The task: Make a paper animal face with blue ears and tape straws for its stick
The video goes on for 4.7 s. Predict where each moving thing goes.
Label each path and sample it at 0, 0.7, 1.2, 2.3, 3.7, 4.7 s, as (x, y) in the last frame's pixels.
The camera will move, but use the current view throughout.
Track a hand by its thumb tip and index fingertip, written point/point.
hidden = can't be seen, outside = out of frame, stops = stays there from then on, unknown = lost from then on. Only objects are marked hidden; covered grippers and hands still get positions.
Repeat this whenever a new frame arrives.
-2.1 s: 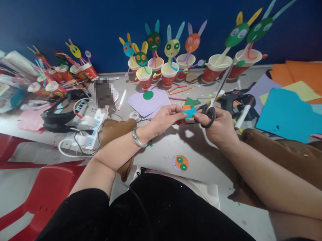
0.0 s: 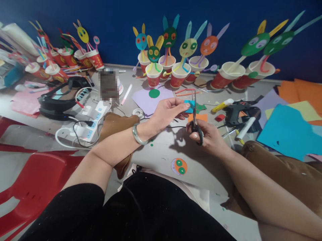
black-handled scissors: (195, 119) (194, 119) (194, 119) (196, 120) (203, 122) (213, 122)
left hand: (193, 102)/(186, 107) (195, 100)/(186, 107) (194, 99)/(185, 106) (199, 96)/(186, 105) (198, 101)/(183, 107) (202, 105)/(187, 110)
right hand: (186, 133)/(190, 133) (185, 132)/(190, 134) (184, 132)/(190, 135) (189, 134)/(196, 135) (201, 137)/(207, 136) (210, 139)/(222, 136)

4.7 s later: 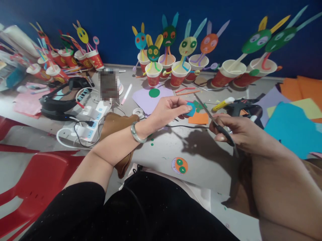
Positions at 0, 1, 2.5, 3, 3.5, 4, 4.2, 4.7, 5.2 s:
black-handled scissors: (213, 121) (219, 134) (212, 113) (197, 120) stops
small blue paper piece: (191, 109) (197, 147) (195, 111) (194, 106) stops
left hand: (202, 104)/(187, 109) (208, 149)/(193, 144) (205, 110)/(189, 114) (200, 104)/(190, 109) (204, 104)/(189, 109) (204, 104)/(190, 109) (205, 104)/(190, 109) (205, 104)/(190, 109) (203, 101)/(189, 108)
right hand: (211, 138)/(223, 135) (200, 144)/(201, 142) (199, 131)/(199, 125) (189, 135)/(190, 131) (190, 135)/(193, 133) (191, 134)/(194, 133) stops

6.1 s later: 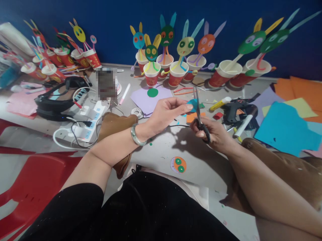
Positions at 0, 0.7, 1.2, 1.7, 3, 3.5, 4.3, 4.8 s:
black-handled scissors: (199, 118) (202, 118) (205, 120) (208, 122) (205, 108) (208, 108) (198, 117) (195, 118)
small blue paper piece: (193, 105) (193, 107) (193, 108) (193, 110) (195, 118) (195, 117) (190, 108) (191, 108)
left hand: (200, 102)/(188, 109) (202, 106)/(187, 110) (203, 110)/(186, 111) (205, 112)/(186, 113) (206, 117)/(191, 120) (203, 104)/(192, 120) (199, 105)/(186, 112) (200, 107)/(186, 111)
right hand: (193, 133)/(197, 133) (199, 136)/(202, 133) (201, 137)/(207, 134) (205, 139)/(210, 135) (189, 125)/(196, 125) (191, 122)/(197, 124) (190, 129)/(189, 129) (189, 131)/(190, 133)

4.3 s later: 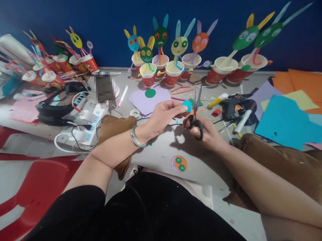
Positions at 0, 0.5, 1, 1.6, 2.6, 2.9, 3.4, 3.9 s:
black-handled scissors: (195, 115) (192, 116) (192, 116) (192, 116) (212, 103) (215, 102) (209, 112) (206, 107)
small blue paper piece: (187, 106) (186, 106) (186, 106) (185, 105) (192, 116) (195, 117) (195, 130) (193, 122)
left hand: (195, 103)/(183, 110) (195, 105)/(183, 110) (194, 103)/(181, 109) (194, 103)/(181, 109) (197, 101)/(189, 119) (204, 117)/(191, 121) (204, 132)/(192, 134) (204, 132)/(189, 126)
right hand: (188, 128)/(188, 128) (186, 130)/(189, 131) (184, 130)/(190, 131) (182, 129)/(191, 131) (191, 118)/(198, 120) (195, 115)/(199, 117) (197, 129)/(196, 128) (188, 123)/(198, 122)

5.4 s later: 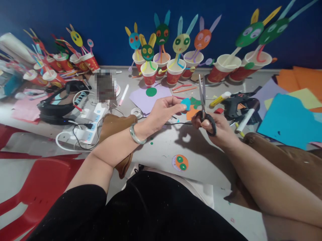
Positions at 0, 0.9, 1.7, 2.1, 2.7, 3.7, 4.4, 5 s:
black-handled scissors: hidden (221, 100) (210, 103) (210, 103) (210, 103) (205, 108) (194, 121) (194, 123)
small blue paper piece: (186, 104) (194, 113) (195, 116) (195, 115) (195, 115) (187, 106) (186, 101) (195, 137)
left hand: (193, 103)/(180, 107) (207, 114)/(188, 116) (205, 106)/(192, 121) (209, 121)/(191, 123) (207, 120)/(192, 122) (199, 105)/(186, 111) (198, 101)/(184, 105) (197, 142)/(189, 137)

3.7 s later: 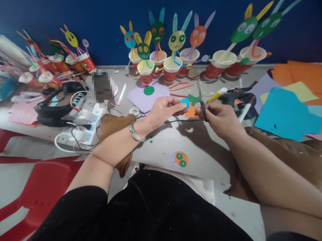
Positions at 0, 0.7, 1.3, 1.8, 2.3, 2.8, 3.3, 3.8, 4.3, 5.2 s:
black-handled scissors: (202, 104) (192, 118) (192, 120) (191, 124) (191, 124) (191, 124) (191, 124) (191, 122) (207, 106) (188, 106)
small blue paper piece: (185, 103) (184, 98) (193, 133) (193, 116) (189, 109) (190, 111) (188, 110) (185, 105) (184, 102) (183, 102)
left hand: (196, 102)/(183, 108) (195, 98)/(182, 102) (195, 137)/(187, 134) (197, 117)/(190, 115) (198, 113)/(189, 113) (200, 113)/(184, 115) (195, 112)/(184, 114) (195, 106)/(183, 110) (188, 104)/(183, 106) (191, 103)/(177, 109)
right hand: (190, 110)/(202, 118) (195, 119)/(202, 116) (190, 133)/(193, 126) (185, 115)/(192, 113) (188, 117)/(191, 115) (185, 140)/(185, 139) (236, 118)/(232, 117) (205, 123)/(207, 121) (220, 110)/(227, 108) (190, 131)/(194, 131)

